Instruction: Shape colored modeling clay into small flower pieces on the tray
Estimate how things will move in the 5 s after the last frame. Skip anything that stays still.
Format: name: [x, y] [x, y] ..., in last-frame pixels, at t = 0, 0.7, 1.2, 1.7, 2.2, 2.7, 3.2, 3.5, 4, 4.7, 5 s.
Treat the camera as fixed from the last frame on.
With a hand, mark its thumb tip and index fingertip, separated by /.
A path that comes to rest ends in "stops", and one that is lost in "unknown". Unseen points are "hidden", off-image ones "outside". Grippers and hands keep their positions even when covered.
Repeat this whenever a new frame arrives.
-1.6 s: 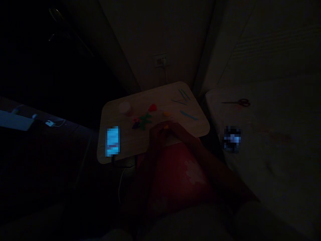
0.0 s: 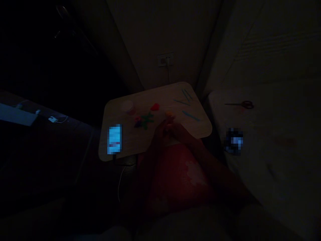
left hand: [173, 129]/[174, 117] [170, 127]/[172, 124] [171, 128]/[174, 122] [173, 129]/[175, 120] [170, 127]/[170, 125] [172, 128]/[174, 120] [169, 125]/[172, 122] [166, 124]/[163, 125] [165, 123]/[161, 121] [169, 127]/[164, 126] [169, 126]/[161, 129]
right hand: [166, 126]/[167, 133] [166, 127]/[166, 131] [168, 126]/[168, 132] [167, 127]/[167, 132] [165, 129]/[164, 128] [170, 123]/[169, 130] [168, 124]/[167, 131] [173, 120]/[168, 125] [173, 118]/[170, 121] stops

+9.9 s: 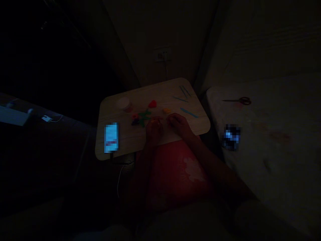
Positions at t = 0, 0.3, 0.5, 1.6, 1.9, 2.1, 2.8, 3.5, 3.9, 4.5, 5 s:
small orange-yellow clay piece: [158, 122] [158, 125] [156, 125] [160, 122] [161, 120] [162, 119] [164, 120] [163, 122] [163, 123] [165, 123] [167, 120]
left hand: [158, 118]/[161, 120] [155, 119]/[157, 130] [153, 119]/[155, 130] [158, 118]/[159, 128] [162, 120]/[164, 121] [163, 120]/[164, 118] [165, 120]/[167, 123] [166, 120]/[166, 125] [166, 120]/[164, 127] [165, 120]/[165, 127] [162, 121]/[162, 118]
right hand: [168, 118]/[168, 120] [169, 118]/[168, 120] [169, 118]/[168, 120] [169, 119]/[168, 120] [169, 119]/[168, 120] [169, 119]/[168, 120] [166, 122]/[168, 120] [166, 123]/[168, 124] [164, 126]/[166, 123] [165, 124]/[168, 123] [168, 120]/[168, 119]

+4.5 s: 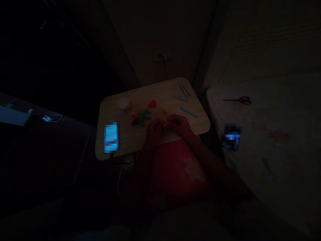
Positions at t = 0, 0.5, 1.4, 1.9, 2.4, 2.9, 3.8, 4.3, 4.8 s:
left hand: [165, 120]/[165, 127] [162, 121]/[162, 118] [167, 122]/[166, 122] [167, 123]/[165, 125] [167, 124]/[167, 122] [167, 125]/[167, 122] [166, 123]/[164, 121] [169, 123]/[168, 122] [169, 125]/[168, 125]
right hand: [165, 123]/[168, 123] [168, 120]/[168, 119] [169, 122]/[168, 122] [171, 123]/[170, 124] [170, 122]/[168, 120] [170, 125]/[168, 123] stops

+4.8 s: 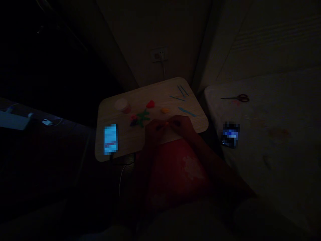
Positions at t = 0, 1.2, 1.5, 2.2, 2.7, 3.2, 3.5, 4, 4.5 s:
left hand: [167, 124]/[167, 125] [167, 126]/[168, 126] [167, 127]/[168, 127] [162, 126]/[165, 126] [167, 125]/[165, 125] [165, 123]/[164, 124] [164, 123]/[164, 123] [163, 122]/[161, 120] [165, 123]/[164, 121]
right hand: [170, 125]/[167, 123] [171, 125]/[171, 125] [171, 125]/[170, 125] [171, 126]/[169, 122] [168, 125]/[167, 123] [165, 126]/[164, 123] [164, 125]/[163, 123] [164, 123]/[165, 123] [164, 125]/[162, 122]

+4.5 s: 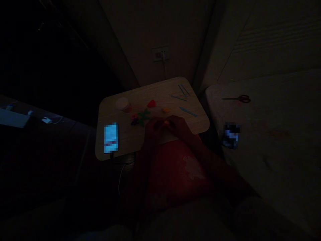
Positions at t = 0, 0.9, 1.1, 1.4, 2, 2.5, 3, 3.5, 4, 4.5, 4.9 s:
left hand: [166, 123]/[165, 121] [164, 124]/[163, 125] [163, 124]/[162, 126] [166, 124]/[165, 123] [165, 124]/[163, 124] [166, 125]/[162, 127] [169, 127]/[164, 125] [170, 128]/[170, 122] [168, 126]/[168, 125] stops
right hand: [165, 125]/[163, 122] [164, 123]/[165, 124] [165, 124]/[165, 123] [166, 124]/[168, 121] [167, 123]/[167, 119] [167, 127]/[165, 123] [166, 130]/[164, 127] [168, 123]/[166, 130] stops

